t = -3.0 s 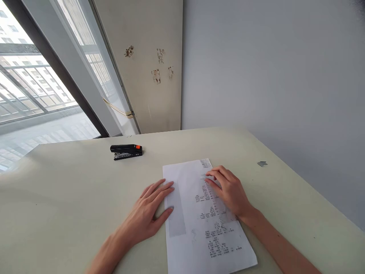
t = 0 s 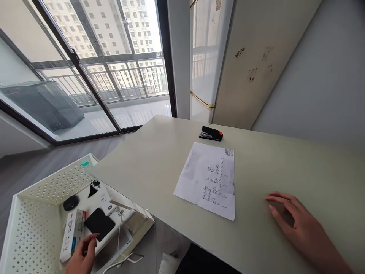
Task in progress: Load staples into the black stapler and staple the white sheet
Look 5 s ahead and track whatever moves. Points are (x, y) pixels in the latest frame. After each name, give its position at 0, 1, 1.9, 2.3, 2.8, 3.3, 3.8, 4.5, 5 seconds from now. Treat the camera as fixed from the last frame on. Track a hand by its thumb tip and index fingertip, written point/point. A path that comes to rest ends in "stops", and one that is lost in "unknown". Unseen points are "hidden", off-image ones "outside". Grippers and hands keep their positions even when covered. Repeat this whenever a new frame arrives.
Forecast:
black stapler with orange button: (211, 134) (211, 134) (211, 134) (211, 134) (211, 134) (211, 134) (211, 134) (211, 134) (214, 127)
wide silver staple strip: hidden hidden hidden (196, 171) (211, 168) stops
left hand: (96, 238)/(98, 238) (117, 221)/(117, 220) (100, 214)/(98, 219) (196, 172)/(195, 172) unknown
right hand: (271, 208)/(267, 202) (273, 210)/(271, 204) (272, 208)/(270, 202) (271, 204)/(266, 200) (274, 201)/(266, 198) (272, 198)/(265, 195) (265, 176)/(259, 179) (265, 176)/(259, 179) (268, 176)/(262, 178)

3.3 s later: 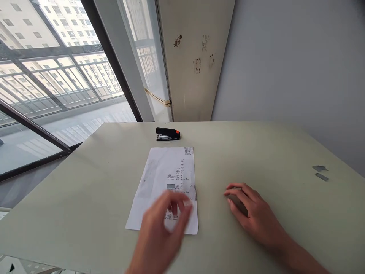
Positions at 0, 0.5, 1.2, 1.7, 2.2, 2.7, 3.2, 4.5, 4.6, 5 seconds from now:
black stapler with orange button: (168, 135) (168, 135) (168, 135) (169, 132) (231, 160) (241, 171) (237, 173) stops
wide silver staple strip: (171, 186) (171, 186) (171, 186) (171, 186) (171, 186) (171, 186) (171, 186) (173, 174) (176, 173) (182, 166)
left hand: (167, 215)/(167, 214) (156, 150)/(156, 154) (159, 137)/(154, 132) (170, 132)/(166, 129) (232, 160)/(225, 154) (241, 175)/(240, 164) (164, 157)/(160, 151) (178, 176)/(175, 176) (179, 174)/(176, 174) (181, 167)/(182, 165)
right hand: (231, 200)/(225, 197) (221, 178)/(217, 182) (221, 178)/(217, 182) (223, 177)/(219, 181) (259, 153)/(250, 153) (252, 152)/(244, 159) (248, 156)/(238, 165) (233, 175)/(231, 170) (238, 171)/(234, 168) (236, 174)/(232, 170)

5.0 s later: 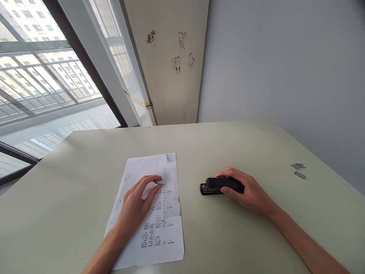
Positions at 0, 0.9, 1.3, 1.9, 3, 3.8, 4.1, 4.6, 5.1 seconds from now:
wide silver staple strip: (160, 183) (165, 187) (168, 189) (182, 194) (194, 191) (197, 192) stops
left hand: (158, 186)/(160, 181) (163, 190)/(169, 184) (165, 192)/(170, 187) (180, 197)/(184, 192) (189, 193)/(189, 190) (190, 194)/(194, 191) (192, 195)/(196, 192) stops
right hand: (220, 187)/(216, 181) (232, 166)/(228, 169) (233, 166)/(225, 172) (218, 183)/(217, 177) (223, 193)/(223, 186) stops

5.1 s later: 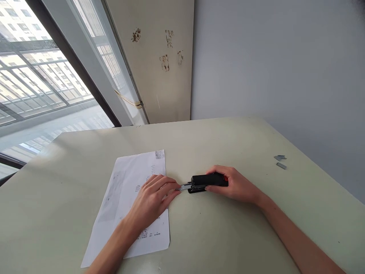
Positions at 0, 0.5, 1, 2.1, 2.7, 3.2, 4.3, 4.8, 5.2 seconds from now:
black stapler with orange button: (208, 182) (208, 184) (206, 195) (200, 203) (199, 197) (204, 185) (208, 183) (213, 193) (213, 196)
white printed sheet: (133, 203) (133, 203) (133, 203) (133, 203) (133, 203) (135, 205) (158, 237) (190, 241) (195, 242)
wide silver staple strip: (184, 187) (183, 192) (188, 206) hidden hidden hidden hidden hidden hidden
left hand: (178, 191)/(180, 187) (178, 196)/(178, 193) (187, 212)/(186, 208) (190, 218)/(180, 205) (172, 191)/(169, 187) (144, 156)/(141, 158) (164, 182)/(159, 186) (167, 192)/(168, 191) (170, 202)/(177, 201)
right hand: (206, 188)/(207, 182) (204, 191)/(205, 184) (202, 205)/(202, 194) (195, 214)/(197, 201) (195, 206)/(198, 195) (199, 192)/(203, 184) (200, 188)/(203, 181) (203, 195)/(205, 187) (205, 185)/(202, 179)

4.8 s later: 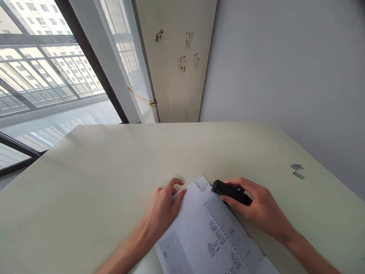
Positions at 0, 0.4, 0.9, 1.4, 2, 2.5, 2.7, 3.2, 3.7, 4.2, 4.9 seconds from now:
black stapler with orange button: (233, 194) (229, 196) (219, 193) (215, 194) (213, 194) (213, 194) (212, 194) (229, 197) (248, 202) (226, 196) (203, 165)
white printed sheet: (208, 240) (211, 238) (207, 237) (207, 237) (205, 237) (206, 237) (206, 237) (207, 235) (209, 237) (207, 243) (175, 244)
left hand: (184, 189)/(184, 188) (188, 200)/(194, 200) (186, 202)/(194, 204) (186, 202)/(194, 204) (187, 202)/(195, 205) (187, 203)/(195, 205) (187, 203)/(195, 206) (187, 203)/(195, 206) (187, 202)/(195, 205) (180, 193)/(185, 193) (166, 188)/(159, 195)
right hand: (223, 196)/(223, 188) (225, 186)/(219, 180) (210, 174)/(207, 167) (208, 176)/(207, 168) (206, 176)/(206, 169) (206, 175)/(207, 170) (206, 174)/(207, 170) (208, 177)/(206, 169) (206, 176)/(206, 167) (223, 195)/(220, 181) (201, 165)/(199, 160)

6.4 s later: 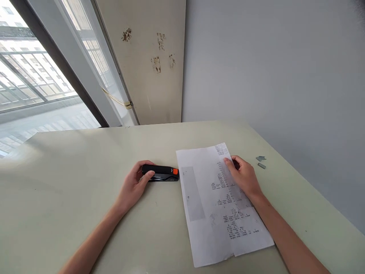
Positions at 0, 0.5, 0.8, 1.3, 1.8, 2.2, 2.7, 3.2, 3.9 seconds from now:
black stapler with orange button: (160, 173) (148, 182) (149, 183) (149, 184) (150, 186) stops
white printed sheet: (218, 201) (213, 205) (208, 205) (200, 204) (200, 204) (200, 206) (225, 192) (236, 187) (232, 190)
left hand: (153, 169)/(153, 166) (144, 189)/(140, 174) (142, 187)/(140, 177) (141, 188)/(138, 180) (142, 191)/(139, 180) (140, 193)/(137, 186) (132, 195)/(131, 192) (124, 198)/(124, 194) (89, 175)/(115, 174)
right hand: (224, 159)/(224, 166) (219, 175)/(217, 164) (203, 183)/(201, 171) (168, 177)/(164, 177) (163, 178)/(163, 184) (163, 179)/(162, 184) (191, 167)/(190, 170) (192, 171)/(192, 168) (155, 192)/(156, 187)

